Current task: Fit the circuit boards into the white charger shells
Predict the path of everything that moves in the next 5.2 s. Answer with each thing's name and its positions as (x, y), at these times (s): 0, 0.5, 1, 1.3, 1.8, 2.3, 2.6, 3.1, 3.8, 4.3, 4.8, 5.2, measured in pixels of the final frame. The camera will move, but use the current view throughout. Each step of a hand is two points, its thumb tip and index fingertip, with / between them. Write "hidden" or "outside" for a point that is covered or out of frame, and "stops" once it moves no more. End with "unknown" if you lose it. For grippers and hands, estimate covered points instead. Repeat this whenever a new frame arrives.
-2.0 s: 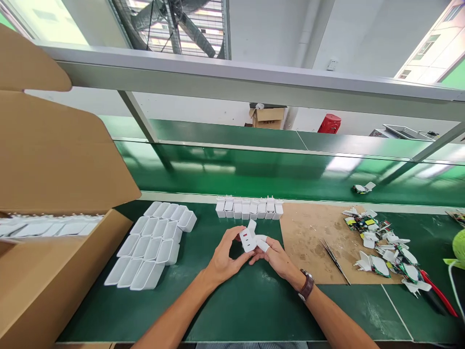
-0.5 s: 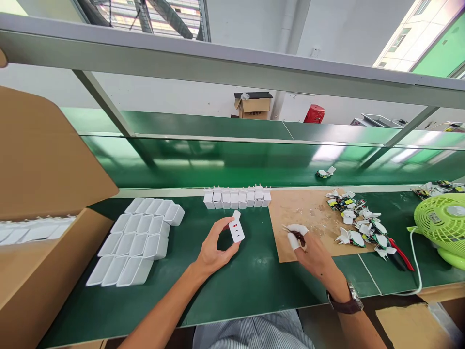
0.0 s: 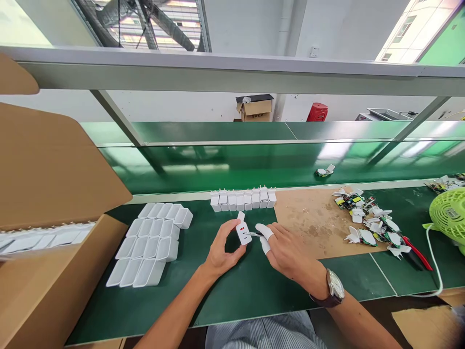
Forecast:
white charger with ports and plug: (243, 232) (243, 232) (243, 231) (243, 233) (243, 231) (243, 232) (246, 235) (238, 230) (233, 232) (234, 231) (243, 245) (244, 241)
metal tweezers: (256, 235) (256, 235) (256, 233) (257, 232) (269, 226) (302, 226) (309, 231) (309, 231) (308, 234) (308, 237) (297, 245) (292, 237)
green circuit board with white plug: (325, 172) (325, 172) (325, 172) (325, 172) (325, 172) (325, 172) (325, 172) (281, 167) (325, 205) stops
left hand: (242, 241)/(237, 222) (241, 241)/(237, 223) (240, 241)/(237, 222) (241, 241)/(239, 222) (241, 242)/(239, 221) (242, 242)/(237, 221) (244, 244)/(242, 224) (236, 238)/(232, 220) (238, 234)/(232, 224) (237, 232)/(232, 232) (244, 246)/(252, 237) (245, 241)/(252, 232)
right hand: (271, 241)/(262, 241) (268, 239)/(262, 245) (268, 233)/(264, 241) (268, 233)/(266, 239) (268, 231)/(259, 214) (304, 231)/(296, 230) (299, 205)/(294, 195) (281, 178)/(282, 173) (322, 238)/(315, 236) (321, 243)/(311, 239) (308, 244)/(294, 234) (306, 237)/(287, 232)

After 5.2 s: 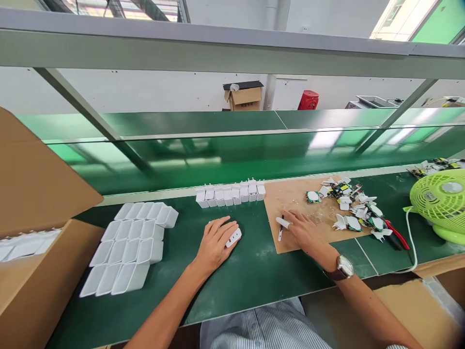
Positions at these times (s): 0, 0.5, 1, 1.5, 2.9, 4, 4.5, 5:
metal tweezers: (281, 229) (275, 221) (252, 237) (251, 237) (258, 238) (257, 240) (266, 237) (303, 219)
right hand: (295, 228)/(277, 223) (274, 226)/(267, 220) (247, 242)/(239, 239) (245, 242)/(238, 240) (250, 241)/(246, 239) (247, 245)/(243, 242) (261, 241)/(258, 238) (293, 219)/(292, 213)

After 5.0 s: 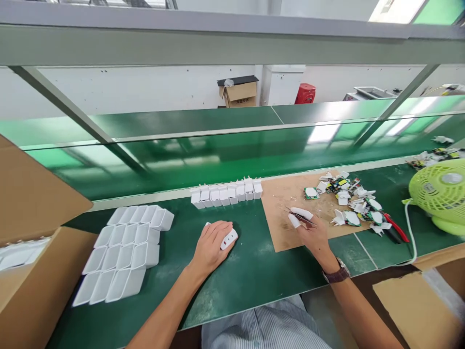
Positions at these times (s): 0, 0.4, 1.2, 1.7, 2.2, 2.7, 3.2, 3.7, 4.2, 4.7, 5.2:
white charger with ports and plug: (228, 238) (227, 239) (226, 239) (226, 240) (226, 239) (218, 234) (214, 235) (210, 225) (220, 239) (228, 229) (231, 227)
metal tweezers: (301, 217) (293, 217) (296, 215) (304, 217) (315, 217) (327, 217) stops
left hand: (232, 236)/(234, 227) (230, 236)/(232, 228) (228, 237)/(232, 228) (228, 239)/(232, 230) (228, 236)/(231, 228) (226, 233)/(224, 220) (224, 232)/(220, 222) (206, 222)/(209, 211) (205, 219)/(227, 223) (220, 233)/(217, 214) (225, 230)/(225, 223)
right hand: (291, 217)/(290, 211) (300, 222)/(294, 217) (304, 222)/(299, 222) (312, 227)/(307, 225) (317, 218)/(312, 215) (250, 250)/(257, 256) (272, 202)/(270, 205) (249, 218)/(237, 215) (228, 240)/(215, 236) (237, 232)/(228, 227) (233, 244)/(229, 211)

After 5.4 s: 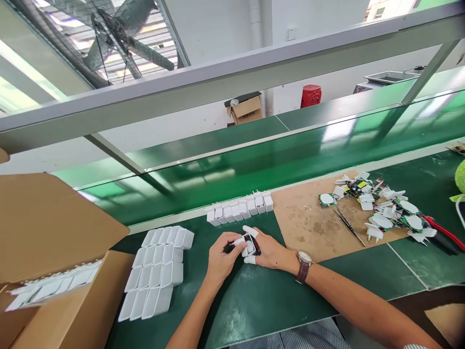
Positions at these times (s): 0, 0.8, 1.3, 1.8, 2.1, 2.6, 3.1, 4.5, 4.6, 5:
white charger with ports and plug: (247, 246) (251, 245) (251, 244) (219, 241) (191, 213) (201, 218) (201, 222) outside outside outside
bunch of white chargers: (215, 216) (215, 216) (215, 216) (215, 216) (215, 216) (215, 216) (212, 219) (23, 319) (22, 320) (5, 321)
left hand: (244, 242)/(241, 241) (251, 238)/(248, 238) (252, 240)/(249, 238) (204, 231)/(212, 232) (199, 216)/(188, 205) (214, 228)/(211, 198) (216, 231)/(213, 203) (37, 313)/(1, 316) (35, 312)/(7, 317) unknown
right hand: (247, 262)/(242, 226) (246, 262)/(243, 224) (246, 262)/(243, 224) (247, 263)/(247, 225) (248, 259)/(246, 227) (251, 252)/(246, 230) (253, 252)/(246, 234) unknown

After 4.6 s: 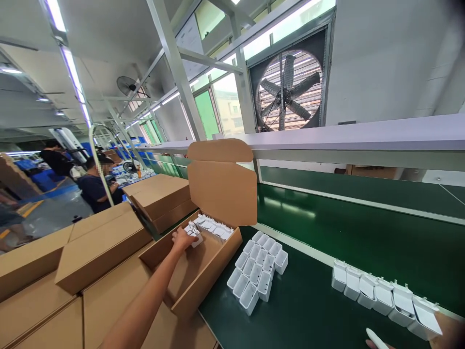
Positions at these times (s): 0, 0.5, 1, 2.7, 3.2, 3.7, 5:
bunch of white chargers: (194, 235) (196, 231) (199, 226) stops
bunch of white chargers: (352, 284) (352, 284) (352, 284) (201, 229) (201, 236) stops

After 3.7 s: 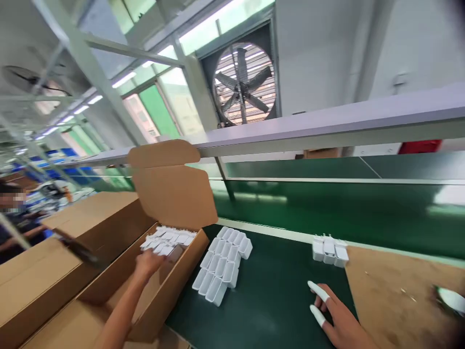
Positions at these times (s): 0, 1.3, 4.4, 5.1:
bunch of white chargers: (329, 252) (332, 255) (168, 251) hidden
empty white charger shell: (199, 280) hidden (201, 287) (295, 281)
left hand: (169, 247)/(165, 244) (341, 268)/(320, 225) (212, 307)/(211, 294) (297, 292)/(294, 287)
right hand: (320, 314)/(309, 293) (319, 319)/(308, 294) (321, 310)/(312, 289) (355, 308)/(344, 279)

